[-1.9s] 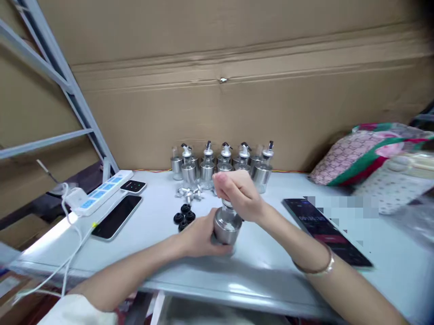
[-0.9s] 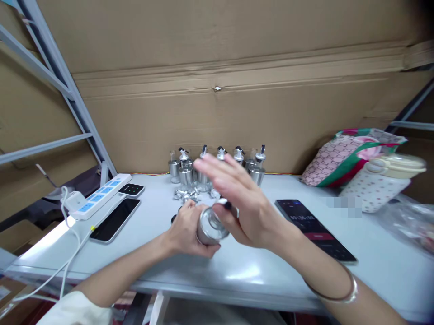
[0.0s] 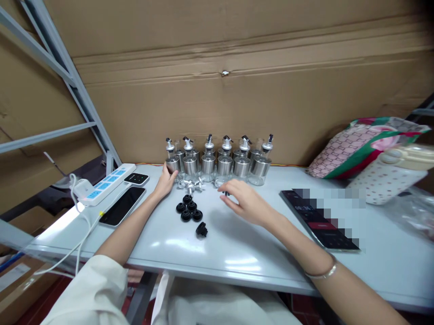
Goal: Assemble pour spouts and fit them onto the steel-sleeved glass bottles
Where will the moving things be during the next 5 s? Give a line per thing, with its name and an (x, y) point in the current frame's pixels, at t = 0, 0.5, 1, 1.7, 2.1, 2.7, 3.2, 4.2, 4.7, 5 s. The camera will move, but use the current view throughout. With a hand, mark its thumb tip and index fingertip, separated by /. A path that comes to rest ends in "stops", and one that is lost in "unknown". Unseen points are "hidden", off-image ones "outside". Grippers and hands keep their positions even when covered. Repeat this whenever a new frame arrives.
black round stopper: (201, 230) (203, 230) (212, 209) (212, 232) (212, 232) (217, 226) (221, 221) (205, 204) stops
silver pour spout: (218, 183) (218, 183) (218, 183) (218, 183) (218, 183) (217, 185) (232, 179) (231, 184) (222, 199) (223, 204)
left hand: (176, 170)/(170, 161) (177, 173)/(168, 160) (206, 202)/(208, 184) (191, 189)/(205, 185) (201, 190)/(205, 188) (222, 240)/(229, 241) (219, 224)/(223, 218) (210, 203)/(208, 198) (213, 202)/(215, 197) (216, 210)/(226, 211)
right hand: (226, 192)/(221, 191) (208, 232)/(202, 228) (216, 210)/(217, 210) (218, 217)/(207, 218) (223, 198)/(220, 190) (217, 190)/(218, 188) (233, 179)/(236, 184) (233, 180)/(235, 188) (221, 191)/(220, 199) (218, 198)/(220, 204)

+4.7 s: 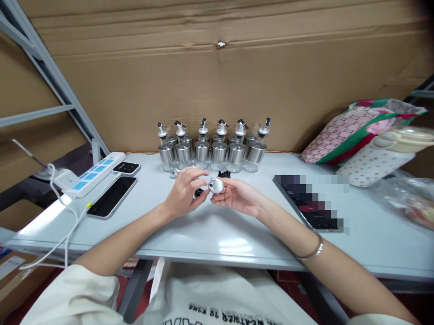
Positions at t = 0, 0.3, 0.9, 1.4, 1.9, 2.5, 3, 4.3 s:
left hand: (206, 190)/(209, 184) (210, 197)/(220, 198) (210, 192)/(217, 193) (216, 202)/(218, 194) (214, 198)/(216, 190) (215, 201)/(219, 193) (215, 201)/(219, 192) (215, 203)/(222, 193)
right hand: (215, 178)/(214, 186) (212, 186)/(214, 191) (212, 181)/(215, 187) (215, 183)/(215, 185) (232, 187)/(229, 190) (229, 184)/(228, 186) (230, 183)/(228, 184) (221, 180)/(221, 181)

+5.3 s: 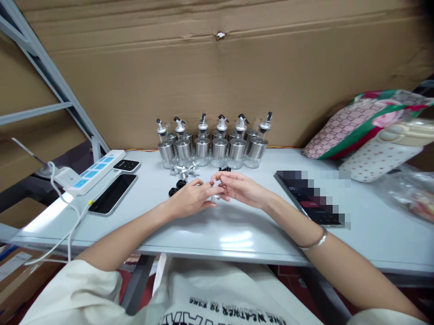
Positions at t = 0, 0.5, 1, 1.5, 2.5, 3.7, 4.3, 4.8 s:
black round stopper: hidden (200, 190) (200, 190) (200, 191) (218, 195) (213, 186) (212, 181) (211, 185)
silver pour spout: (216, 187) (217, 180) (221, 175) (221, 174) (217, 180) (222, 170) (219, 175) (218, 178)
left hand: (217, 203)/(222, 191) (192, 168)/(193, 161) (180, 165)/(182, 167) (203, 186)/(197, 185) (210, 193)/(208, 195) (207, 191)/(212, 182) (207, 187)/(211, 175) (206, 190)/(211, 169)
right hand: (220, 178)/(213, 182) (225, 170)/(220, 173) (229, 164)/(222, 168) (228, 163)/(223, 167) (227, 167)/(220, 172) (234, 158)/(227, 164) (231, 162)/(224, 167) (227, 164)/(222, 171)

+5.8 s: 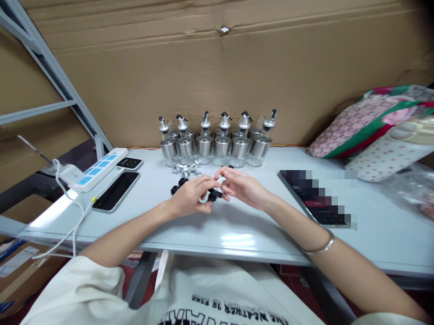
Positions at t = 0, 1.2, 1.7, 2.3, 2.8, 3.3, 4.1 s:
black round stopper: (214, 194) (212, 181) (213, 181) (214, 176) (216, 179) (219, 181) (215, 181)
silver pour spout: (205, 195) hidden (211, 175) (209, 177) stops
left hand: (209, 199)/(222, 189) (210, 185)/(213, 175) (210, 187)/(212, 172) (208, 181)/(210, 178) (209, 183)/(207, 189) (208, 184)/(209, 185) (210, 187)/(217, 170)
right hand: (222, 171)/(217, 179) (215, 183)/(215, 177) (216, 189)/(212, 176) (217, 179)/(219, 174) (218, 183)/(216, 178) (217, 183)/(219, 181) (214, 185)/(215, 182)

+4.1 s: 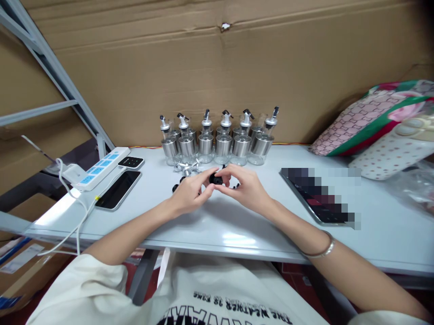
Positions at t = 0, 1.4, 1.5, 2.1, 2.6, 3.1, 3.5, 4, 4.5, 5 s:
black round stopper: (216, 180) (214, 178) (214, 178) (216, 183) (215, 190) (216, 191) (215, 179) (213, 180) (211, 187) (209, 194)
silver pour spout: (211, 178) (214, 172) (213, 172) (216, 178) (215, 185) (216, 186) (215, 173) (213, 172) (214, 178) (213, 191)
left hand: (212, 185)/(219, 169) (213, 185)/(214, 172) (213, 186)/(214, 172) (213, 192)/(217, 176) (210, 197)/(222, 183) (210, 197)/(223, 184) (211, 184)/(215, 172) (212, 185)/(210, 172) (205, 188)/(216, 185) (207, 195)/(220, 187)
right hand: (215, 183)/(217, 180) (221, 184)/(212, 172) (220, 184)/(214, 172) (222, 190)/(218, 183) (222, 196)/(225, 190) (222, 197)/(229, 192) (218, 185)/(220, 177) (220, 181)/(220, 176) (240, 171)/(232, 171) (242, 175)/(245, 176)

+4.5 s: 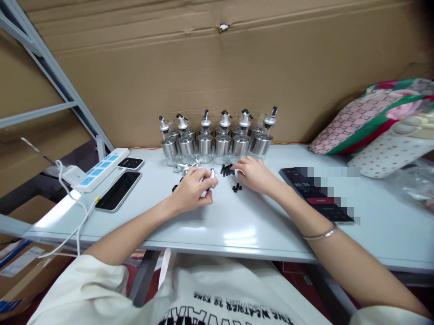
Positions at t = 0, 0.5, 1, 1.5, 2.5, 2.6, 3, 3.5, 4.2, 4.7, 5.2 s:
black round stopper: (210, 187) (208, 194) (207, 193) (205, 193) (202, 188) (201, 187) (202, 186) (202, 185) (203, 191) (202, 193) (204, 197)
silver pour spout: (213, 178) (213, 191) (211, 188) (210, 188) (207, 183) (206, 181) (206, 180) (206, 179) (209, 185) (209, 189) (211, 192)
black spout lever cap: hidden (239, 174) (232, 162) (216, 177) (214, 173) (213, 171) (215, 168) (214, 169) (218, 180) (218, 183) (219, 185)
left hand: (204, 188)/(216, 185) (206, 195)/(219, 187) (208, 192)/(214, 186) (207, 193)/(219, 171) (205, 189)/(212, 169) (205, 189)/(210, 166) (206, 190)/(211, 165) (207, 190)/(211, 166) (205, 195)/(216, 174) (205, 198)/(219, 177) (206, 201)/(220, 179)
right hand: (239, 171)/(231, 171) (242, 175)/(244, 175) (234, 162)/(234, 166) (219, 174)/(222, 177) (219, 177)/(220, 176) (219, 178)/(221, 176) (219, 173)/(223, 173) (219, 177)/(220, 180) (217, 179)/(211, 172) (218, 189)/(211, 175) (219, 190)/(221, 173)

